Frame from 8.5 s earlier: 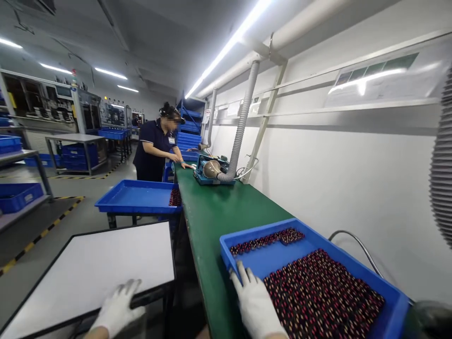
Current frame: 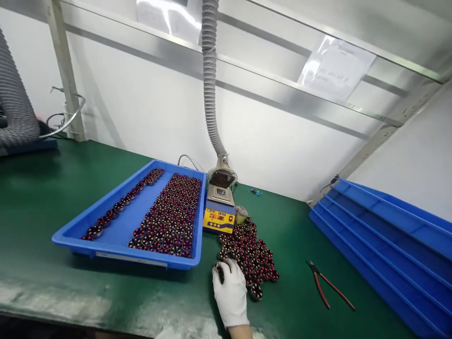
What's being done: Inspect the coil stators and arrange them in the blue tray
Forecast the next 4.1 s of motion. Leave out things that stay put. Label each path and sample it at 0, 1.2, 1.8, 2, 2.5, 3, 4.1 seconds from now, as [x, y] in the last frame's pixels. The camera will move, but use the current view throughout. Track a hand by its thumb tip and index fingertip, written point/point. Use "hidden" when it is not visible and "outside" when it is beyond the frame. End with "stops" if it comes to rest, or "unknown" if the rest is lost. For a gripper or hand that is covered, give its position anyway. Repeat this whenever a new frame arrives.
black coil stator with copper windings: [220, 273] [241, 212] [249, 206] [248, 205] [235, 206] stops
right hand: [218, 266]/[217, 265] [236, 215]/[236, 205] [258, 201]/[251, 203] [266, 201]/[260, 202] [235, 200]/[233, 196] [241, 199]/[231, 198] [240, 201]/[231, 201]

